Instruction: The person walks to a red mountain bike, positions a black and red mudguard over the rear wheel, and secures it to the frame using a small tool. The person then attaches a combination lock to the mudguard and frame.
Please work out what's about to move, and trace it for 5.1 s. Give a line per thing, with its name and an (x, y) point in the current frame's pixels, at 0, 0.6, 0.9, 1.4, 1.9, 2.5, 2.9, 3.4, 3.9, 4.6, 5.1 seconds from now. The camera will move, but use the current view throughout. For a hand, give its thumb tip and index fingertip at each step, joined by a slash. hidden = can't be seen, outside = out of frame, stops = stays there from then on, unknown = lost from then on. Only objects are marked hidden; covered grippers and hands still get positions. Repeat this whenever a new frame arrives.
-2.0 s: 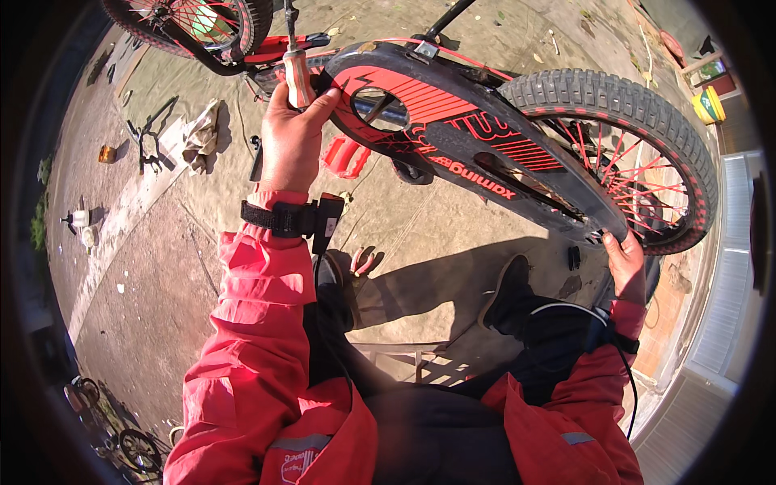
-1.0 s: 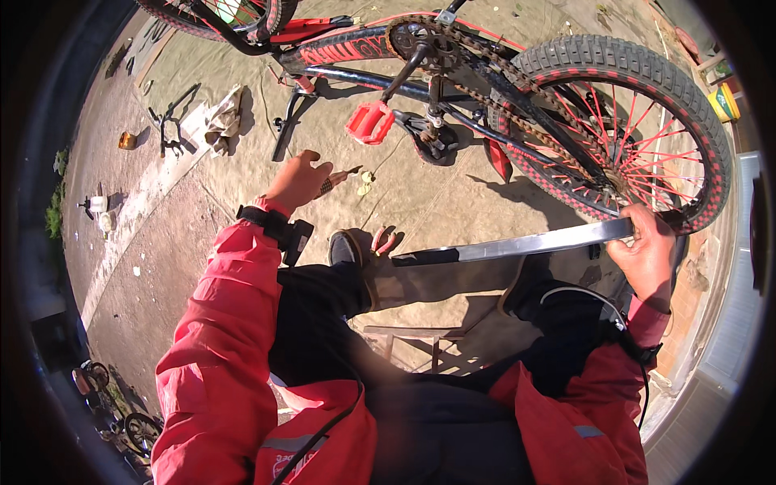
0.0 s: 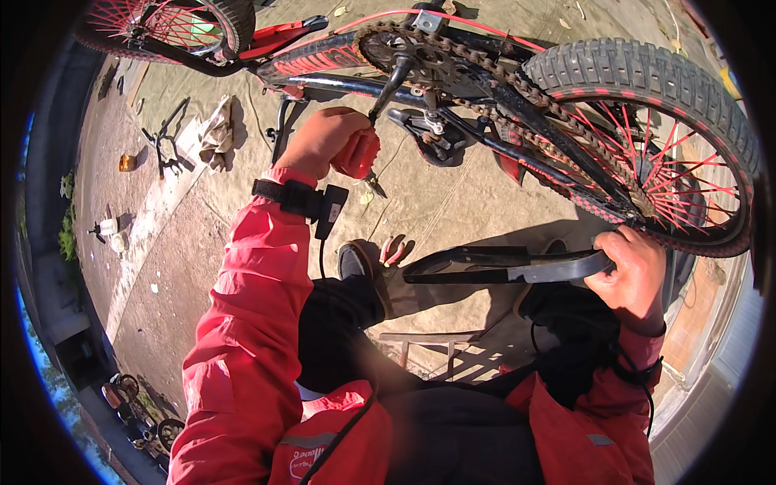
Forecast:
black and red chain guard: (509, 267) (515, 268) (519, 269) (523, 272) (527, 274) (526, 273) (524, 274) (525, 274) (523, 274) (499, 231) (486, 181)
red bicycle pedal: (356, 153) (355, 154) (355, 154) (351, 157) (347, 154) (344, 155) (344, 157) (344, 156) (408, 177) (404, 249) (404, 249)
left hand: (363, 122)/(365, 129) (364, 123)/(365, 126) (362, 120)/(363, 129) (368, 127)/(358, 129) (358, 125)/(357, 126) (352, 128)/(358, 128) (358, 123)/(358, 130) (360, 121)/(359, 129) (353, 139)/(352, 144) (338, 162)/(345, 171) (311, 132)/(326, 144)
right hand: (600, 265)/(605, 247) (605, 263)/(609, 246) (609, 267)/(613, 248) (611, 272)/(614, 251) (613, 270)/(618, 251) (614, 273)/(619, 252) (614, 273)/(620, 252) (615, 274)/(619, 253) (614, 273)/(618, 253) (626, 247)/(632, 227) (621, 231)/(628, 217)

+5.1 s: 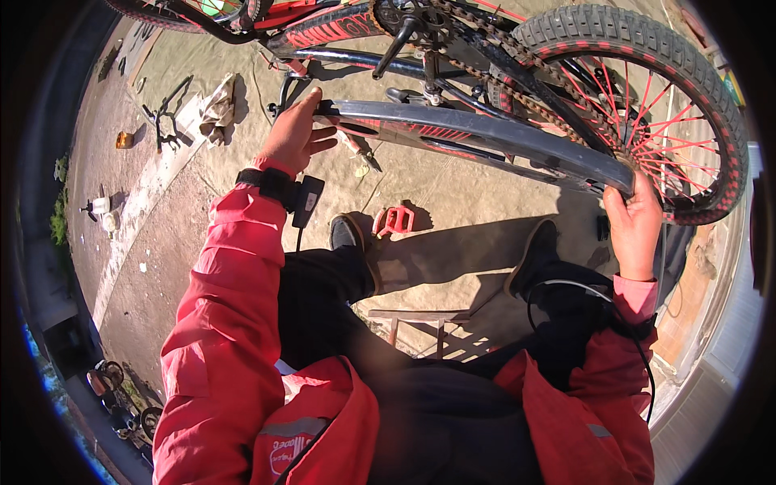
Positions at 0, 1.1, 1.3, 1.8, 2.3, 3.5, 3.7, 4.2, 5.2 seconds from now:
black and red chain guard: (479, 136) (498, 90) (503, 83) (508, 69) (516, 71) (519, 87) stops
left hand: (318, 92)/(330, 105) (327, 18)/(334, 20) (330, 15)/(337, 17) (343, 5)/(348, 1) outside outside outside outside outside
right hand: (609, 188)/(615, 176) (634, 204)/(635, 190) (635, 199)/(635, 181) (638, 195)/(640, 179) (641, 200)/(641, 182) (612, 190)/(614, 174) (610, 190)/(612, 174) (610, 187)/(614, 169) (616, 180)/(617, 164)

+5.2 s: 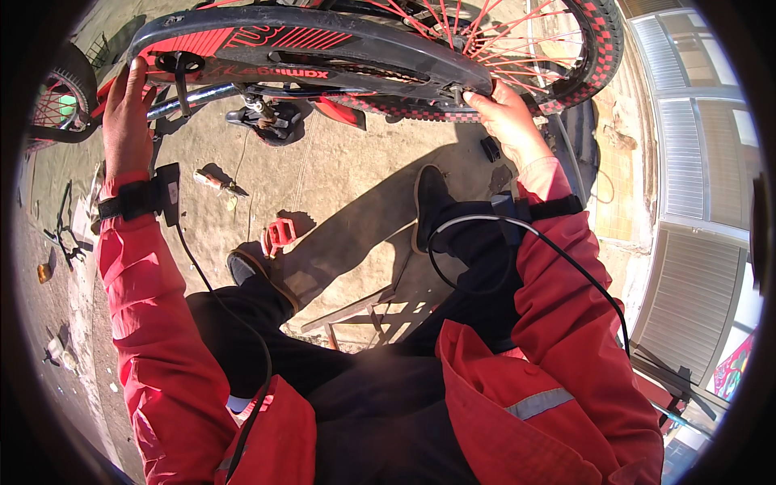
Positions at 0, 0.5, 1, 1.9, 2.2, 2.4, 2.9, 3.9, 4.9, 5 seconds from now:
left hand: (135, 64)/(143, 58) (147, 70)/(160, 70) (154, 93)/(156, 91) (348, 80)/(347, 83) stops
right hand: (466, 97)/(464, 81) (464, 96)/(464, 81) (464, 95)/(464, 78) (462, 93)/(462, 72) (463, 93)/(462, 76) (462, 93)/(462, 76) (463, 94)/(463, 78) (498, 113)/(485, 104) (499, 116)/(487, 110) (500, 120)/(488, 111)

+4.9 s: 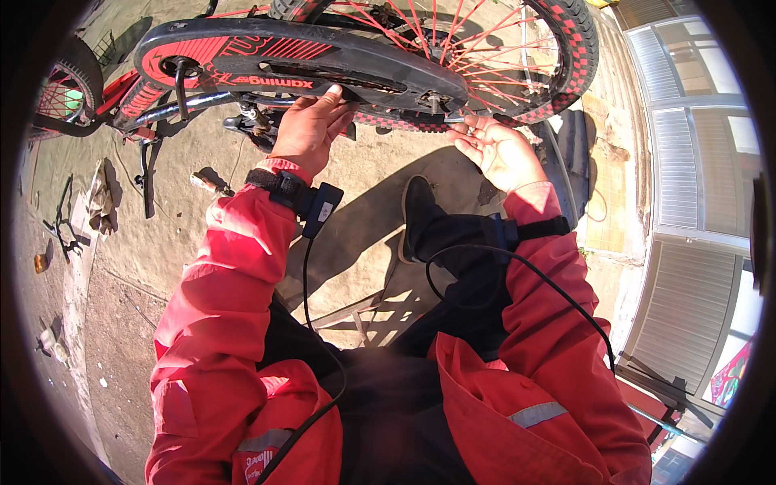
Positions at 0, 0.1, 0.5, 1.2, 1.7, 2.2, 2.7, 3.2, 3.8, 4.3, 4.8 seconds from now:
black and red chain guard: (301, 63) (300, 63) (301, 62) (302, 63) (297, 63) (297, 63) (297, 63) (297, 63) (297, 63) (278, 64) (276, 65)
small silver screw: hidden hidden hidden hidden (460, 139) (377, 150) hidden hidden hidden (181, 69) hidden
left hand: (337, 89)/(336, 91) (337, 90)/(336, 92) (334, 89)/(339, 92) (336, 90)/(336, 92) (334, 102)/(330, 106) (362, 166)/(364, 147) (327, 178)/(322, 164) (309, 164)/(306, 148) (306, 148)/(306, 134) (179, 80)/(176, 68) (141, 78)/(139, 69)
right hand: (480, 125)/(467, 118) (480, 128)/(469, 120) (475, 130)/(470, 123) (463, 117)/(454, 120) (476, 110)/(452, 122) (428, 102)/(373, 130) (351, 113)/(317, 141) (323, 110)/(300, 136) (317, 109)/(305, 124) (350, 74)/(367, 25) (354, 73)/(368, 42)

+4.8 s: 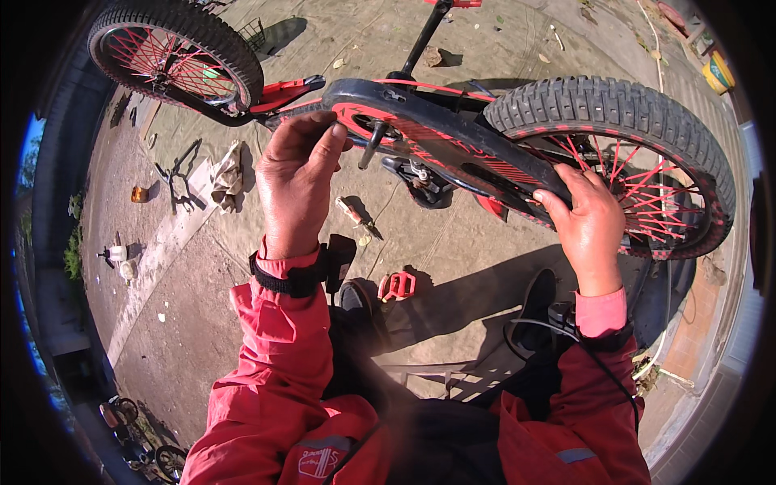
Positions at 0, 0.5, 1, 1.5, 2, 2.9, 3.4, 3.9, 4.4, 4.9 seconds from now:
left hand: (338, 130)/(334, 117) (340, 120)/(334, 105) (387, 105)/(384, 88) (387, 105)/(387, 86) (383, 104)/(380, 88) (384, 98)/(373, 88) (379, 91)/(376, 77) (383, 88)/(373, 81) (386, 93)/(384, 82) (383, 89)/(375, 82)

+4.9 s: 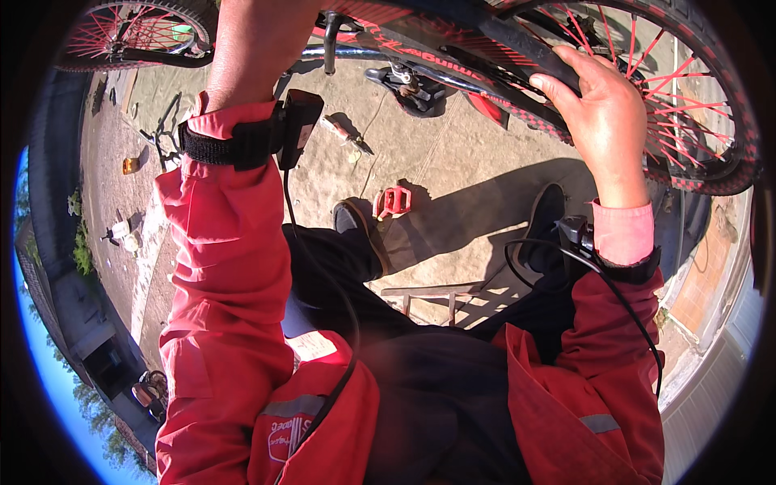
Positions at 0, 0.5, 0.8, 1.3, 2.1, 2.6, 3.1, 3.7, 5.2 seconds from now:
black and red chain guard: (449, 32) (450, 32) (442, 32) (442, 33) (441, 36) (436, 41) (463, 40) stops
screwdriver with red and white handle: (344, 135) (344, 135) (344, 135) (344, 135) (344, 135) (344, 135) (344, 135) (337, 133) (264, 139)
left hand: outside outside outside outside outside (337, 202)/(344, 190) (333, 173)/(339, 163) (346, 148)/(352, 144) (271, 143)/(281, 126)
right hand: (540, 77)/(561, 47) (541, 79)/(560, 48) (544, 81)/(564, 51) (545, 85)/(564, 53) (546, 86)/(565, 54) (551, 92)/(575, 57) (482, 175)/(467, 162) (460, 163)/(450, 159) (445, 144)/(433, 145)

